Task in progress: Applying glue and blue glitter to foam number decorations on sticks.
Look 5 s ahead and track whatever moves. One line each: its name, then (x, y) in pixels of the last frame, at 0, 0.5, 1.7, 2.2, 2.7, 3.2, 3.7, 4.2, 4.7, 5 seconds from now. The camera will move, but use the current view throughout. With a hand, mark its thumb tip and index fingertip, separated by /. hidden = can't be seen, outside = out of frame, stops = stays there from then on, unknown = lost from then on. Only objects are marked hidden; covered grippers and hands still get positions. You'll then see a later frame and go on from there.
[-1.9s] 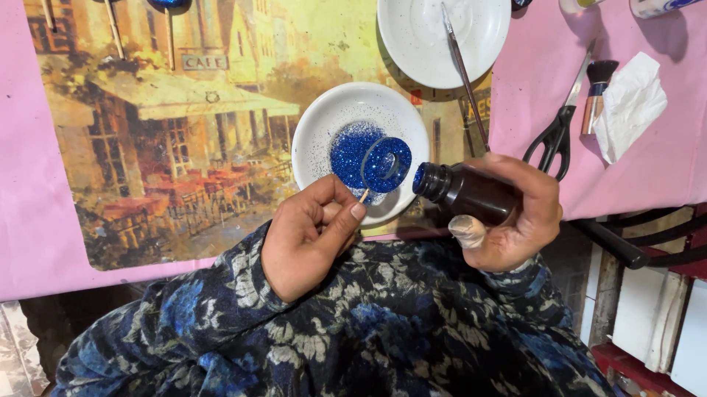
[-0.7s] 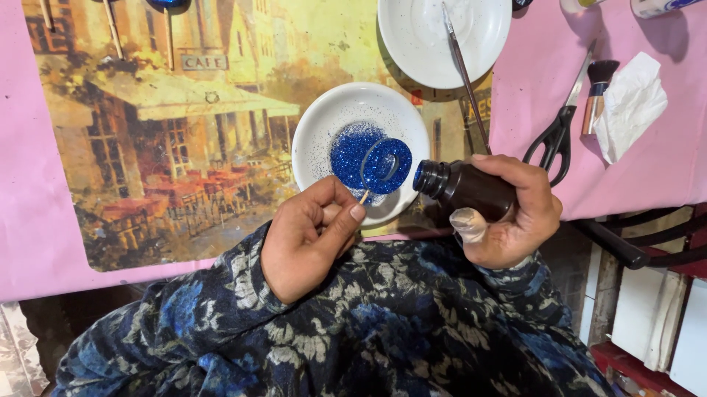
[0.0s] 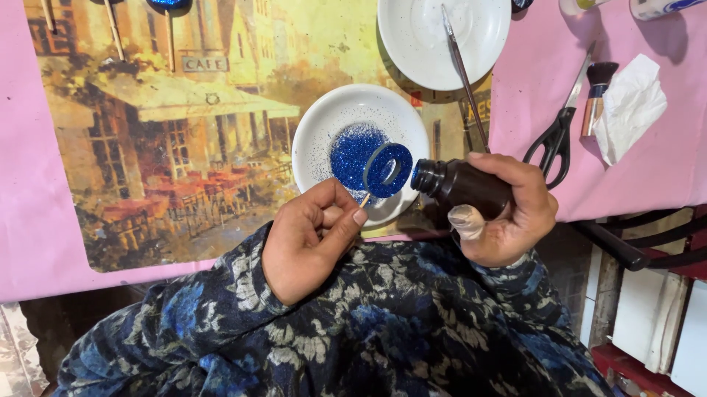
foam number zero on a stick: (388, 171) (388, 171) (382, 167) (378, 158) (381, 164) (387, 169) (396, 177) (384, 167) (381, 161) (376, 160)
dark brown glitter bottle: (464, 189) (493, 188) (600, 90) (638, 83) stops
thin brown paintbrush: (464, 78) (464, 78) (464, 78) (464, 78) (472, 83) (486, 67) (536, 57) (526, 66) (549, 59) (564, 75)
left hand: (360, 212)/(361, 222) (361, 214)/(364, 228) (354, 204)/(362, 222) (348, 202)/(358, 214) (360, 214)/(366, 217) (360, 216)/(364, 221) (361, 219)/(358, 224) (363, 214)/(358, 226) (358, 208)/(360, 220) (351, 208)/(364, 213)
right hand: (454, 214)/(472, 165) (495, 223)/(503, 157) (544, 96)/(606, 69) (641, 123)/(657, 126) (477, 114)/(495, 87) (495, 96)/(495, 70) (533, 41)/(528, 41) (511, 55)/(521, 49) (551, 64)/(566, 43) (591, 82)/(580, 86)

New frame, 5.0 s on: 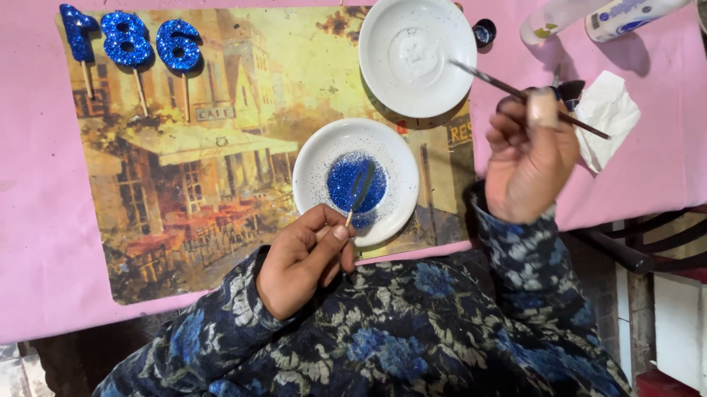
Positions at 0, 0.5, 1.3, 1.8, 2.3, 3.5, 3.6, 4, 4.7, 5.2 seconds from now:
thin brown paintbrush: (528, 98) (491, 232) (477, 238) (483, 216) (477, 236) (467, 238) (469, 237) (467, 243) (514, 150) (494, 91)
right hand: (539, 102)/(532, 107) (478, 281)/(475, 221) (450, 262)/(450, 217) (461, 228)/(452, 213) (448, 258)/(452, 215) (446, 238)/(445, 222) (450, 236)/(450, 219) (437, 241)/(439, 225) (497, 148)/(503, 134) (472, 82)/(480, 71)

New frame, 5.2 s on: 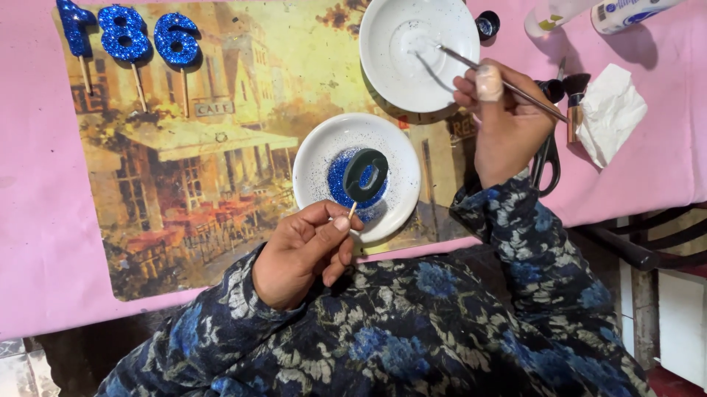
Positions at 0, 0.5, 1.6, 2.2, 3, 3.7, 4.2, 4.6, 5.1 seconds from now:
foam number zero on a stick: (366, 176) (365, 177) (374, 184) (375, 185) (371, 183) (383, 191) (384, 191) (385, 190) (366, 179)
thin brown paintbrush: (499, 83) (487, 92) (478, 227) (484, 221) (462, 248) (507, 241) (513, 232) (515, 244) (545, 198)
right hand: (477, 74)/(485, 63) (510, 98)/(499, 107) (448, 217)/(445, 207) (457, 220)/(451, 207) (435, 237)/(436, 223) (467, 262)/(468, 214) (478, 225)/(468, 216) (474, 231)/(474, 213) (527, 223)/(533, 199)

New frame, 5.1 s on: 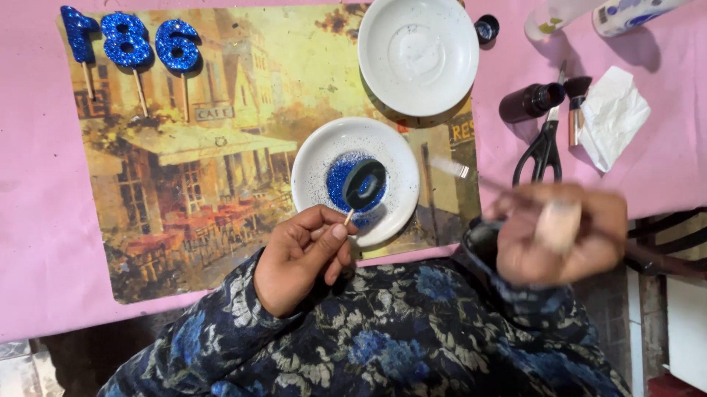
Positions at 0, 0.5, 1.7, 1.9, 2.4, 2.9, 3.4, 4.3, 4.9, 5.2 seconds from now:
foam number zero on a stick: (363, 184) (349, 175) (369, 191) stops
thin brown paintbrush: (544, 204) (496, 90) (466, 180) (458, 192) (458, 189) (453, 189) (461, 182) (470, 189) (477, 194) (474, 196)
left hand: (344, 227)/(354, 235) (332, 223)/(346, 223) (345, 235)/(360, 237) stops
right hand: (526, 229)/(531, 205) (481, 84)/(479, 74) (478, 176)/(456, 177) (466, 185)/(448, 191) (458, 180)/(441, 184) (453, 185)/(438, 185) (466, 180)/(451, 177) (470, 189)/(457, 183) (477, 197)/(467, 185) (466, 201)/(459, 188)

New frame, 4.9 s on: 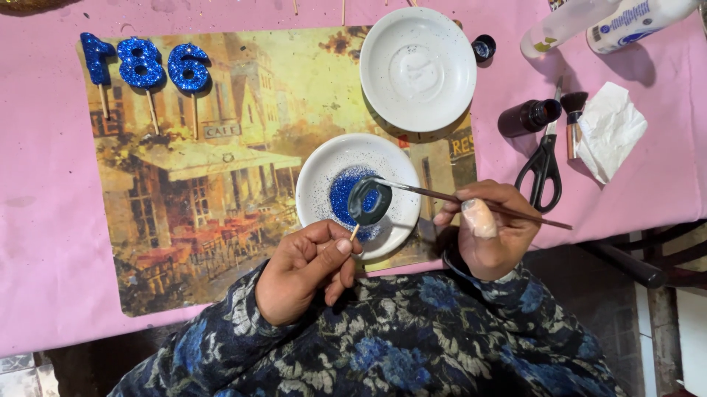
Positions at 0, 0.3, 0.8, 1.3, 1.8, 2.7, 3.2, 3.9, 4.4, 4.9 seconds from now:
thin brown paintbrush: (472, 204) (469, 206) (472, 208) (493, 118) (473, 94) (472, 182) (469, 187) (471, 190) (469, 186) (471, 196)
right hand: (472, 206)/(463, 196) (461, 211)/(455, 199) (467, 209)/(460, 200) (488, 110)/(481, 102) (493, 111)/(487, 104) (490, 170)/(469, 180) (477, 187)/(461, 181) (471, 189)/(458, 186) (472, 184)/(460, 182) (475, 193)/(461, 192)

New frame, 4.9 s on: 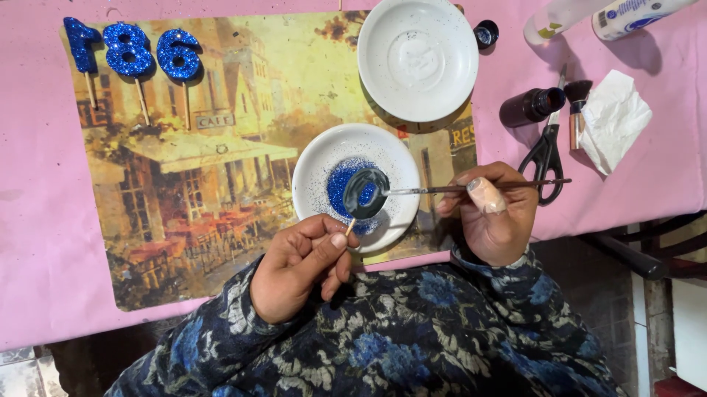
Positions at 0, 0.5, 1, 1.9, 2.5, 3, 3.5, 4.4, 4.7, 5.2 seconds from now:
thin brown paintbrush: (474, 187) (479, 184) (476, 192) (459, 209) (474, 209) (433, 222) (435, 240) (458, 244) stops
right hand: (478, 184)/(463, 183) (483, 182)/(469, 181) (474, 186)/(460, 186) (455, 218)/(447, 205) (464, 217)/(465, 202) (422, 218)/(427, 213) (411, 236)/(420, 228) (429, 242)/(431, 230) (425, 240)/(425, 228) (432, 238)/(433, 228)

